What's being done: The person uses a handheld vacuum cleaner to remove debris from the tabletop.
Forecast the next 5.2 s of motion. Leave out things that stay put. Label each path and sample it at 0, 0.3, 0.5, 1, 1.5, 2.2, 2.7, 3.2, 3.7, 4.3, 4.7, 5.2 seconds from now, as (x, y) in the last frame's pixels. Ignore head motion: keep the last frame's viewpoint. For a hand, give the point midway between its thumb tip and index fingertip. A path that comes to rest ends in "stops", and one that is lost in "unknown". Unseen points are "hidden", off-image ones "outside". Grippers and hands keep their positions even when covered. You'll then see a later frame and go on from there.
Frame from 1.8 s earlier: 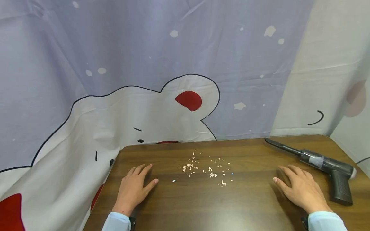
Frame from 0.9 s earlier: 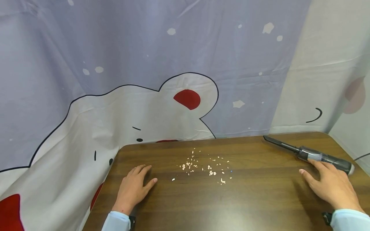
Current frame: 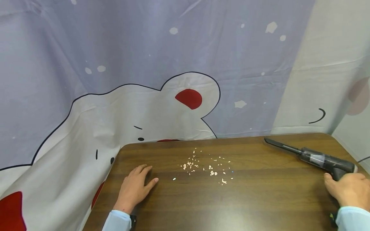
black handheld vacuum cleaner: (326, 162) (326, 162) (327, 163) (330, 163) (322, 159) (304, 154) (274, 161) (247, 175) (229, 190) (216, 209) (213, 211) (207, 211)
left hand: (153, 171) (153, 171) (153, 171) (152, 172) (152, 172) (154, 172) (157, 172) (175, 176) (196, 185) (205, 197) (203, 206) (195, 204)

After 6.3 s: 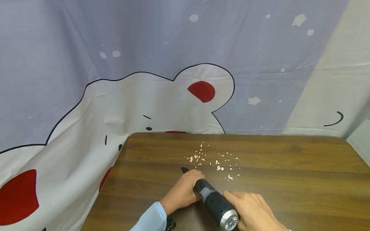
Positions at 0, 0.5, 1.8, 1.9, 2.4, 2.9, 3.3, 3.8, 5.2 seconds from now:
black handheld vacuum cleaner: (212, 198) (215, 194) (214, 189) (215, 190) (221, 197) (226, 196) (230, 192) (228, 189) (221, 178)
left hand: (201, 189) (204, 184) (203, 180) (204, 181) (210, 187) (214, 186) (219, 182) (218, 179) (213, 170)
right hand: (229, 208) (233, 203) (229, 196) (230, 197) (237, 208) (242, 208) (247, 202) (245, 199) (236, 186)

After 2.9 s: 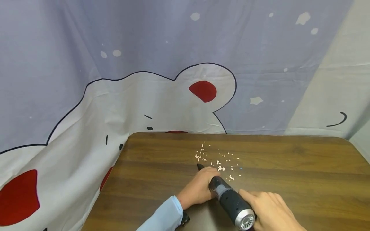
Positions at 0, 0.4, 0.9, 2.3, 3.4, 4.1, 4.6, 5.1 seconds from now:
black handheld vacuum cleaner: (227, 196) (232, 193) (230, 190) (223, 178) (224, 169) (227, 172) (229, 177) (231, 186)
left hand: (216, 186) (221, 182) (220, 179) (215, 170) (217, 162) (221, 164) (223, 169) (224, 175)
right hand: (244, 209) (248, 203) (247, 200) (237, 187) (238, 178) (239, 180) (244, 189) (246, 196)

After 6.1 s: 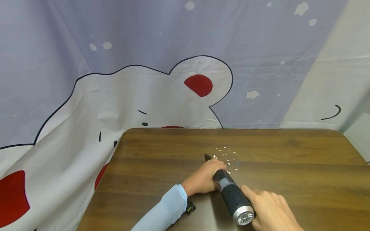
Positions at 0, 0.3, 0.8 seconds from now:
black handheld vacuum cleaner: (230, 192) (234, 196) (239, 199)
left hand: (220, 179) (224, 181) (228, 185)
right hand: (246, 203) (247, 208) (252, 216)

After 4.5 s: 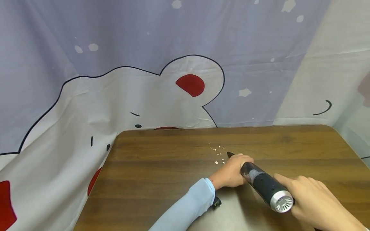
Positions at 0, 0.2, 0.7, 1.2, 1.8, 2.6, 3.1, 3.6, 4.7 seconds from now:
black handheld vacuum cleaner: (261, 182) (260, 179) (256, 174) (252, 173) (250, 174) (240, 171) (238, 169) (240, 170) (257, 181)
left hand: (247, 173) (247, 172) (242, 168) (240, 166) (237, 167) (229, 164) (227, 161) (230, 162) (242, 174)
right hand: (275, 193) (276, 190) (269, 185) (265, 184) (263, 185) (254, 179) (250, 177) (255, 180) (272, 193)

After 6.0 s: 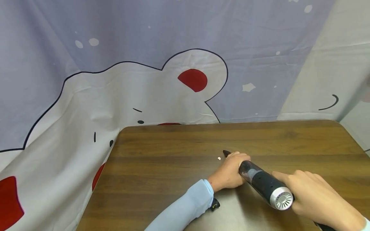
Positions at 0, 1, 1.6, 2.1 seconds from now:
black handheld vacuum cleaner: (260, 179) (268, 187) (270, 189) (265, 188)
left hand: (245, 172) (251, 179) (251, 180) (247, 180)
right hand: (275, 192) (285, 200) (284, 203) (279, 202)

